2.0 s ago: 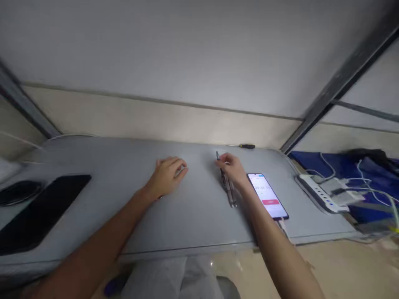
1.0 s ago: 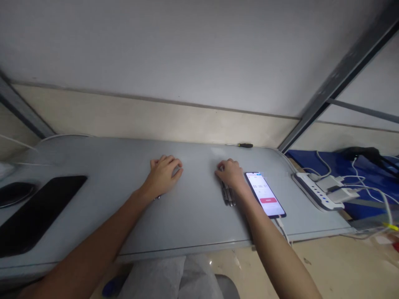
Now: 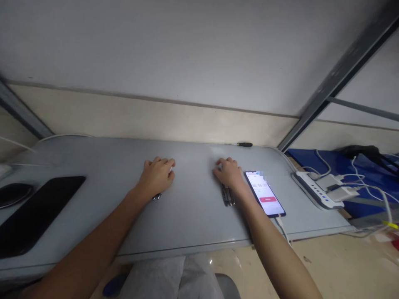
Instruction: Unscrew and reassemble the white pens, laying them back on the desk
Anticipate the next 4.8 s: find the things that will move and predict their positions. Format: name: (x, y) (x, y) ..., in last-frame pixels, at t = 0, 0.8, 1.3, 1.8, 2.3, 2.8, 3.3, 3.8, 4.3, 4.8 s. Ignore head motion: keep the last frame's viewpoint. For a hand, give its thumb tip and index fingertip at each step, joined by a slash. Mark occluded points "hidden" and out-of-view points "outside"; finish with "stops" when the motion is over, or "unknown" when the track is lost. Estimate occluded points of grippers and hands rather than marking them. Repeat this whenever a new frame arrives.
white pen: (158, 195) (194, 167) (196, 167) (196, 165) (196, 166) (196, 168) (198, 167) (196, 170) (197, 171) (201, 167)
left hand: (171, 171)/(174, 169) (188, 171)/(189, 169) (183, 167)/(183, 174) (182, 167)/(183, 173) (186, 170)/(185, 173) (185, 170)/(184, 172) (183, 169)/(183, 173) (185, 170)/(185, 174) (185, 170)/(185, 174) (183, 168)/(188, 169)
right hand: (216, 170)/(217, 165) (205, 161)/(204, 163) (204, 161)/(208, 176) (202, 165)/(202, 167) (202, 167)/(203, 171) (203, 166)/(203, 171) (204, 169)/(202, 164) (203, 168)/(201, 171) (202, 173)/(200, 171) (214, 168)/(207, 166)

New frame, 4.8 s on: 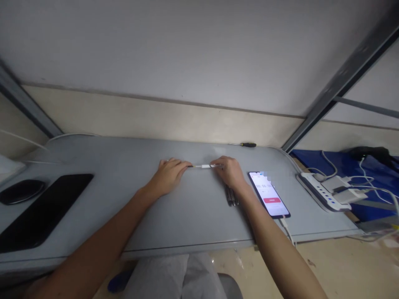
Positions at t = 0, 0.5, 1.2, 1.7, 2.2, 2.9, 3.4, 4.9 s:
white pen: (204, 166) (203, 166) (202, 166) (200, 169) (200, 167) (199, 167) stops
left hand: (187, 167)/(191, 168) (186, 167)/(191, 168) (187, 168)/(191, 168) (190, 170)/(189, 173) (190, 169)/(189, 171) (188, 168)/(189, 171) (187, 168)/(188, 170) (183, 165)/(183, 173)
right hand: (217, 167)/(210, 165) (215, 167)/(209, 165) (213, 166)/(206, 164) (207, 171)/(202, 169) (205, 168)/(203, 166) (206, 168)/(208, 169) (206, 169)/(207, 165) (204, 167)/(209, 179)

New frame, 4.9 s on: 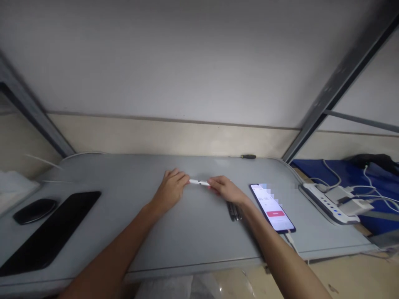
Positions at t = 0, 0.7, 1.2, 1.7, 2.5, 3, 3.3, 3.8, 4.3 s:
white pen: (200, 183) (235, 180) (235, 180) (233, 181) (224, 187) (221, 199) (224, 206) stops
left hand: (187, 179)/(187, 187) (183, 175)/(184, 180) stops
right hand: (207, 180)/(213, 193) (232, 161)/(233, 160) (231, 160)/(233, 165) (230, 160)/(233, 163) (219, 168)/(218, 166) (214, 182)/(217, 180) (215, 185)/(217, 180) (216, 186)/(218, 181) (218, 187)/(217, 181)

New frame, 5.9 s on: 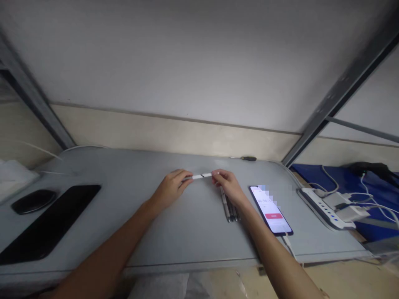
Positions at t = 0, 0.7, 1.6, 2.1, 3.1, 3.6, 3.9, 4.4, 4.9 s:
right hand: (213, 172)/(213, 181) (212, 175)/(214, 187) (209, 178)/(209, 177) (209, 178)/(208, 183) (208, 181)/(206, 182) (209, 184)/(207, 181) (211, 180)/(206, 178) (216, 176)/(211, 173) (216, 175)/(212, 173)

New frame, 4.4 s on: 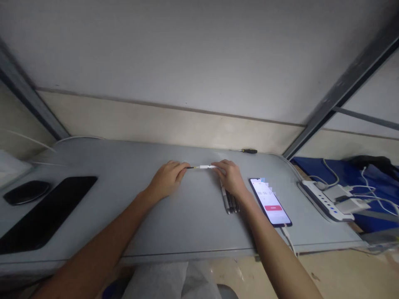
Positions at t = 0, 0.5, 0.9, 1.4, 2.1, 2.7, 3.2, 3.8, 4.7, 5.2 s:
white pen: (203, 167) (203, 167) (200, 170) (199, 172) (201, 169) (201, 170) (202, 169) (202, 171) (219, 173) (222, 171)
left hand: (186, 170)/(191, 169) (185, 169)/(190, 168) (189, 172)/(192, 172) (190, 174)/(191, 176) (190, 171)/(193, 172) (190, 171)/(192, 174) (190, 172)/(192, 174) (191, 172)/(192, 175) (196, 179)/(198, 176) (191, 172)/(192, 173)
right hand: (215, 169)/(210, 165) (215, 168)/(211, 165) (208, 173)/(203, 170) (206, 174)/(201, 173) (210, 169)/(212, 176) (210, 169)/(211, 176) (206, 174)/(209, 170) (205, 176)/(206, 171) (218, 158)/(217, 152) (222, 157)/(221, 151)

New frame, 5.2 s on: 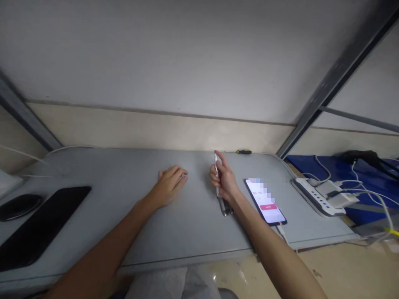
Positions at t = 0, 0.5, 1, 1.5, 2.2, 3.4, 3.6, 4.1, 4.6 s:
white pen: (216, 174) (218, 175) (215, 197) (213, 198) (217, 200) stops
right hand: (216, 160)/(215, 154) (217, 160)/(216, 156) (207, 177)/(211, 178) (210, 178)/(212, 175) (212, 182)/(212, 178) (213, 181)/(213, 177) (212, 179)/(213, 176) stops

